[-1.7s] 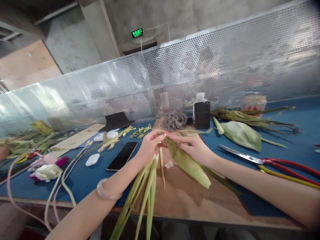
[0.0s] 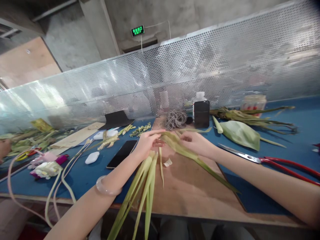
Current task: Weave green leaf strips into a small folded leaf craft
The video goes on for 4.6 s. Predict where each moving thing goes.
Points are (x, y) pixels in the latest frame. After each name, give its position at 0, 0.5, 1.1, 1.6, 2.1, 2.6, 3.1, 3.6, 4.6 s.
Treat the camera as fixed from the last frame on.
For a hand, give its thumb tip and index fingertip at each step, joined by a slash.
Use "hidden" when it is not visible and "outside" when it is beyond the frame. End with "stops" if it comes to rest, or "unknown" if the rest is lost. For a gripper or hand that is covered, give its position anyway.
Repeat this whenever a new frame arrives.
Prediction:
broad yellow-green leaf: (177, 145) (174, 138) (173, 135) (171, 135) (172, 138) (170, 138) (171, 142) (170, 138) (163, 130)
left hand: (162, 136)/(166, 131) (158, 133)/(161, 127) (156, 131)/(158, 126) (154, 130)/(156, 125) (155, 131)/(157, 126) (155, 131)/(158, 126) (158, 133)/(162, 129) (154, 131)/(156, 126) (156, 131)/(153, 126)
right hand: (179, 141)/(179, 144) (181, 138)/(180, 139) (181, 136)/(182, 135) (181, 135)/(183, 134) (181, 138)/(183, 139) (183, 141)/(173, 135) (183, 147)/(175, 142) (182, 145)/(175, 140) (187, 138)/(175, 138)

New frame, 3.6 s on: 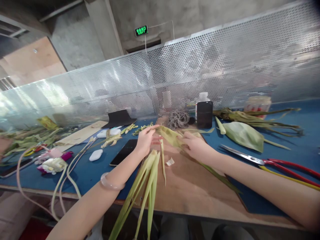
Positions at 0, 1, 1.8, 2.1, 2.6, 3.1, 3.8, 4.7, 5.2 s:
broad yellow-green leaf: (173, 137) (166, 129) (168, 131) (168, 131) (172, 133) (174, 134) (176, 136) (178, 134) (179, 134)
left hand: (157, 130)/(159, 126) (159, 131)/(155, 125) (157, 133)/(155, 128) (158, 135)/(157, 129) (166, 140)/(160, 133) (164, 144)/(161, 135) (168, 147)/(175, 134) (167, 141)/(172, 139) (167, 140)/(162, 144)
right hand: (185, 144)/(177, 140) (190, 138)/(177, 137) (183, 139)/(177, 133) (184, 136)/(179, 136) (188, 130)/(187, 131) (190, 129)/(189, 131) (187, 132)/(184, 134) (187, 128)/(185, 129) (190, 126)/(189, 123)

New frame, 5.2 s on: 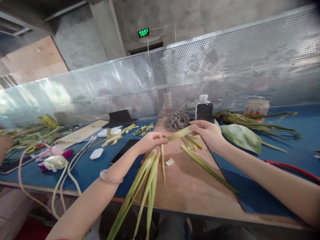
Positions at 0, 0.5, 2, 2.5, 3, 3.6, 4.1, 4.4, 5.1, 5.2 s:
broad yellow-green leaf: (179, 134) (180, 132) (242, 118) (236, 117) (230, 117) (245, 117) (228, 117) (226, 119) (220, 129) (220, 129)
long tapered green leaf: (209, 169) (209, 169) (209, 169) (209, 169) (209, 169) (209, 169) (209, 169) (209, 169) (196, 168) (190, 167)
left hand: (168, 140)/(162, 144) (165, 138)/(160, 141) (160, 131)/(163, 132) (161, 132)/(163, 133) (163, 134)/(164, 135) (163, 135)/(165, 137) (164, 136)/(166, 138) (165, 137)/(166, 139) (170, 141)/(171, 146) (173, 141)/(172, 147)
right hand: (190, 127)/(189, 124) (194, 126)/(195, 124) (266, 109)/(268, 110) unknown

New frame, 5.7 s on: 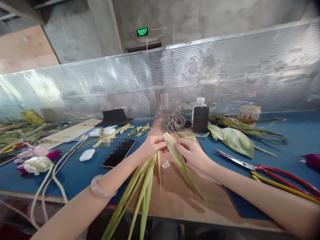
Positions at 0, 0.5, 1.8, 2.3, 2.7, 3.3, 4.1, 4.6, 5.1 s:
long tapered green leaf: (182, 165) (176, 169) (165, 161) (170, 165) (168, 155) (167, 154) (172, 147) (169, 142) (170, 137)
left hand: (170, 144)/(173, 145) (169, 139)/(164, 126) unknown
right hand: (176, 144)/(174, 149) (174, 148)/(168, 138) (172, 150)/(172, 136) (175, 155)/(175, 149) (177, 145)/(178, 145) (178, 139)/(174, 146) (178, 140)/(173, 137) (175, 148)/(171, 145) (177, 143)/(173, 146)

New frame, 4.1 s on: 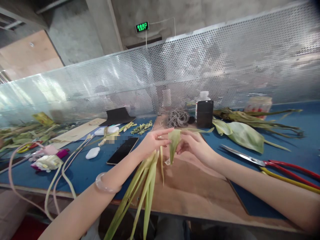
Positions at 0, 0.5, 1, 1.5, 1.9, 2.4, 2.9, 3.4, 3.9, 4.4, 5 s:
long tapered green leaf: (174, 143) (171, 139) (171, 133) (173, 133) (174, 136) (173, 140) (173, 144) (175, 141) (173, 144) stops
left hand: (171, 142)/(173, 129) (168, 138)/(172, 130) (172, 147)/(177, 135) (174, 144)/(177, 135) (174, 142)/(176, 133) (173, 142)/(175, 134) (169, 138)/(172, 132) (167, 136)/(170, 132) (164, 135)/(168, 132) (167, 135)/(169, 132) (170, 138)/(174, 137)
right hand: (180, 136)/(175, 134) (177, 144)/(173, 142) (178, 139)/(174, 143) (177, 139)/(174, 144) (177, 139)/(175, 143) (177, 141)/(174, 144) (176, 147)/(170, 135) (179, 143)/(170, 136) (175, 146)/(168, 141) (175, 144)/(167, 138) (174, 148)/(168, 138)

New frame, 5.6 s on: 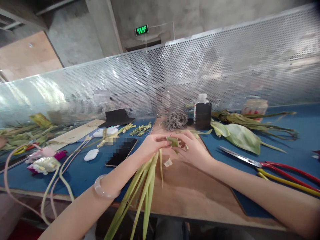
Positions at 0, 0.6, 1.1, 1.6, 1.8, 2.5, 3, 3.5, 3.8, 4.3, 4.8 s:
left hand: (172, 144)/(175, 138) (173, 142)/(173, 133) (169, 140)/(172, 131) (168, 137)/(169, 131) (170, 139)/(168, 131) (169, 144)/(170, 132) (170, 145)/(171, 131) (169, 144)/(173, 134) (168, 145)/(169, 140) (166, 145)/(167, 142) (168, 147)/(173, 140)
right hand: (176, 146)/(171, 137) (177, 143)/(174, 135) (181, 145)/(172, 134) (179, 145)/(172, 131) (178, 147)/(171, 133) (179, 144)/(171, 134) (177, 150)/(169, 132) (177, 153)/(170, 131) (177, 153)/(166, 137) (177, 151)/(165, 139) (177, 147)/(170, 138)

